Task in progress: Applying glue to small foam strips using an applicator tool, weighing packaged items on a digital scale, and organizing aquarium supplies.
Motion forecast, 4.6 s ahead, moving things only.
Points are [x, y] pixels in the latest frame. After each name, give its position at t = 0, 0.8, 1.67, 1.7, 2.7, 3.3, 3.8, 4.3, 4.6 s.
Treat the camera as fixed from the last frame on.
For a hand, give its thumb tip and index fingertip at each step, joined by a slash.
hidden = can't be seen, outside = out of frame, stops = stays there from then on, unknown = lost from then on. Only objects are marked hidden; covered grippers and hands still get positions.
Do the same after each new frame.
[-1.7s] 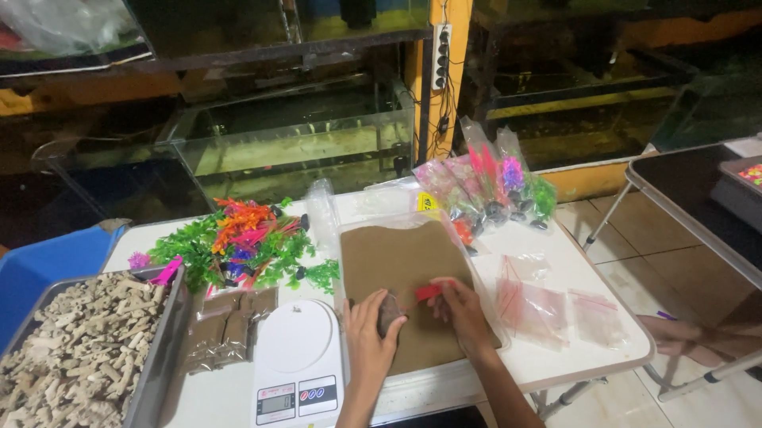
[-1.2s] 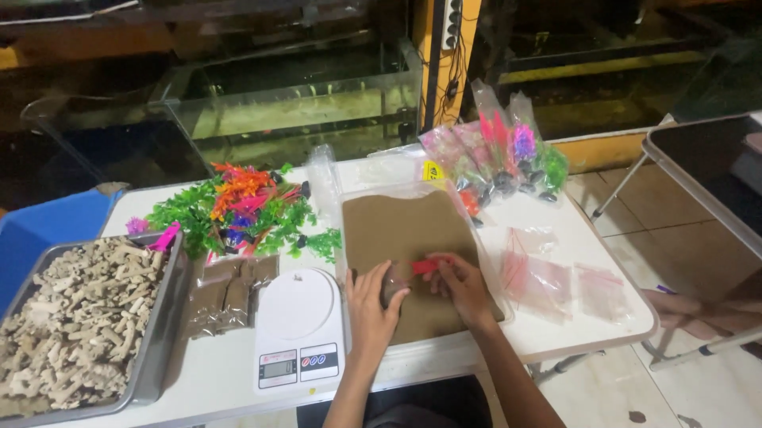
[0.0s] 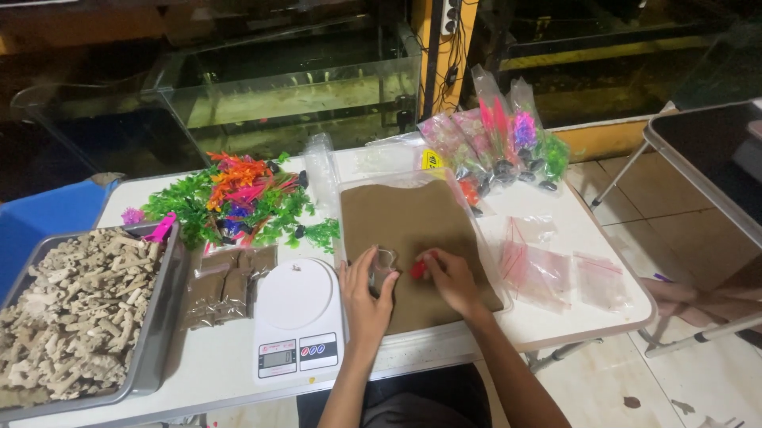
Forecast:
red plastic scoop: [419, 269] [429, 247] [404, 260] [404, 260] [406, 261] [418, 258] [437, 249] [421, 268] [413, 270]
right hand: [426, 254]/[417, 259] [449, 244]/[437, 239] [425, 262]/[412, 258] [425, 262]/[412, 258] [427, 262]/[413, 259] [443, 255]/[430, 251] [457, 244]/[447, 241] [428, 249]/[426, 254] [418, 262]/[409, 262]

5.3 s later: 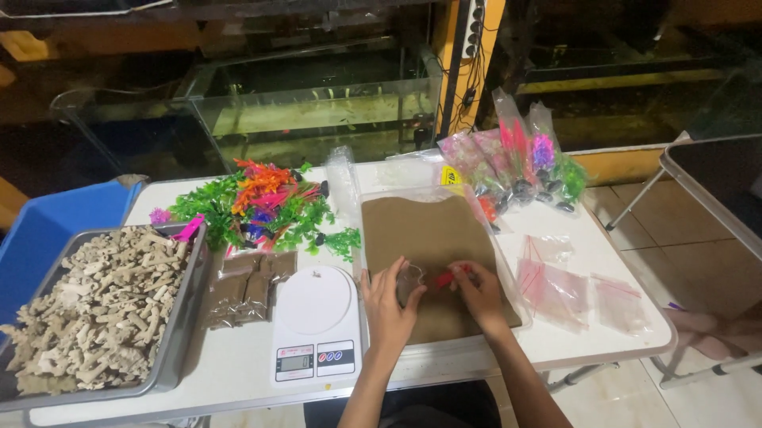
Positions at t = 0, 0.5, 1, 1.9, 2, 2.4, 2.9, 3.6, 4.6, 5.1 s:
red plastic scoop: [448, 277] [461, 265] [460, 267] [431, 271] [433, 267] [455, 260] [492, 280] [491, 304] [462, 272] [460, 269]
right hand: [456, 265]/[450, 266] [484, 257]/[472, 258] [484, 261]/[475, 257] [454, 277]/[440, 272] [460, 272]/[448, 266] [478, 260]/[472, 252] [498, 285]/[498, 278] [484, 309]/[483, 303] [479, 272]/[471, 264] [479, 268]/[473, 261]

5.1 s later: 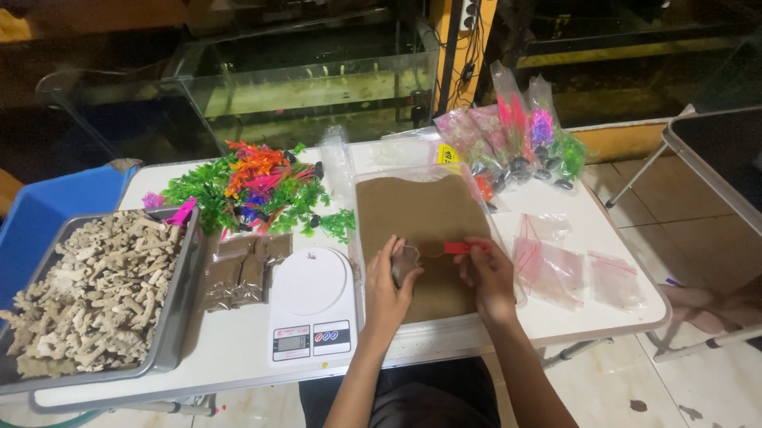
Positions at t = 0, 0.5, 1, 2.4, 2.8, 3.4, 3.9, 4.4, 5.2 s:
red plastic scoop: [455, 247] [419, 257] [482, 255] [462, 239] [462, 240] [471, 238] [471, 237] [446, 240] [454, 258]
left hand: [421, 270]/[394, 236] [421, 273]/[394, 237] [422, 271]/[392, 237] [417, 266]/[414, 253] [419, 269]/[410, 254] [423, 271]/[409, 254] [425, 271]/[393, 237] [422, 270]/[394, 239] [420, 271]/[387, 239]
right hand: [474, 246]/[467, 239] [433, 263]/[420, 260] [497, 259]/[494, 249] [471, 240]/[465, 234] [472, 240]/[465, 234] [480, 237]/[474, 234] [478, 237]/[467, 228] [453, 253]/[443, 238] [463, 247]/[450, 252]

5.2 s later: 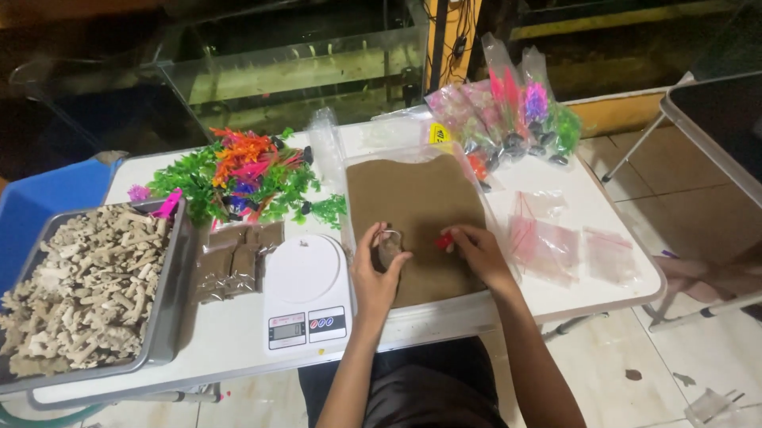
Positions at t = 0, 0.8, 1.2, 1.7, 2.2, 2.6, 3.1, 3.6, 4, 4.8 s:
red plastic scoop: [446, 240] [463, 225] [437, 228] [439, 228] [433, 256] [449, 232] [431, 230] [421, 233] [458, 219] [448, 228]
right hand: [456, 228]/[443, 234] [487, 216]/[471, 213] [463, 218]/[447, 214] [471, 230]/[458, 222] [434, 240]/[428, 249] [468, 221]/[457, 221] [453, 222]/[441, 219] [448, 236]/[435, 230] [477, 215]/[471, 209] [454, 230]/[452, 221]

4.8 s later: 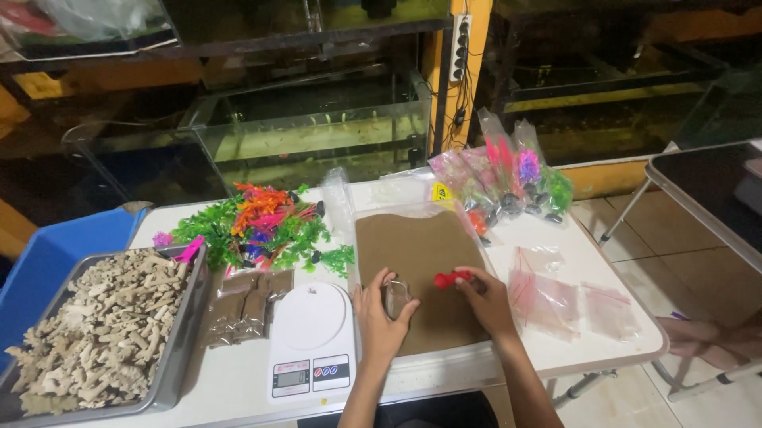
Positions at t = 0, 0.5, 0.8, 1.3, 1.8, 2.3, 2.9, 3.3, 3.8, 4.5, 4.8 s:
red plastic scoop: [451, 278] [451, 279] [450, 279] [449, 280] [450, 281] [449, 281] [449, 280] [448, 281] [447, 286] [450, 295] [455, 286]
right hand: [457, 280]/[455, 271] [457, 281]/[454, 272] [457, 281]/[453, 272] [456, 282]/[453, 273] [455, 282]/[453, 273] [455, 282]/[453, 274] [454, 283]/[452, 275] [454, 283]/[452, 275] [451, 287]/[446, 281] [456, 285]/[450, 287] [469, 276]/[462, 272]

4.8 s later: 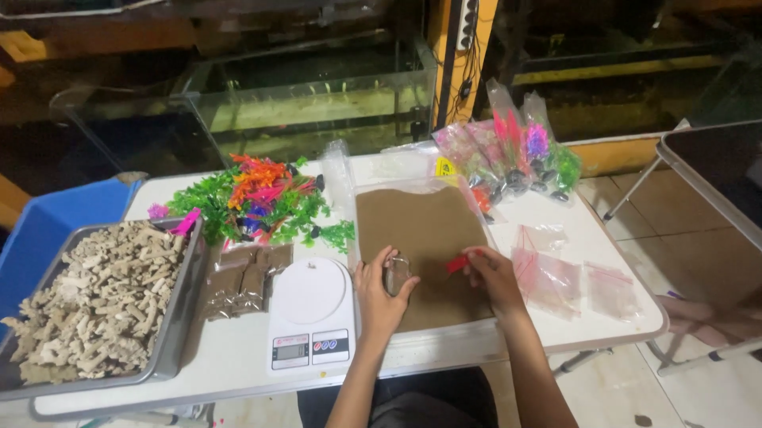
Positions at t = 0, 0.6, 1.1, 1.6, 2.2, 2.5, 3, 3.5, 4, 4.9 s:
red plastic scoop: [457, 263] [469, 253] [439, 260] [432, 256] [439, 274] [445, 273] [451, 253] [428, 264] [427, 262] [439, 270]
right hand: [472, 253]/[464, 250] [490, 245]/[483, 242] [448, 256]/[444, 248] [455, 258]/[448, 250] [437, 267]/[431, 268] [453, 259]/[447, 259] [472, 246]/[464, 242] [445, 260]/[440, 254] [447, 264]/[440, 260] [454, 261]/[449, 258]

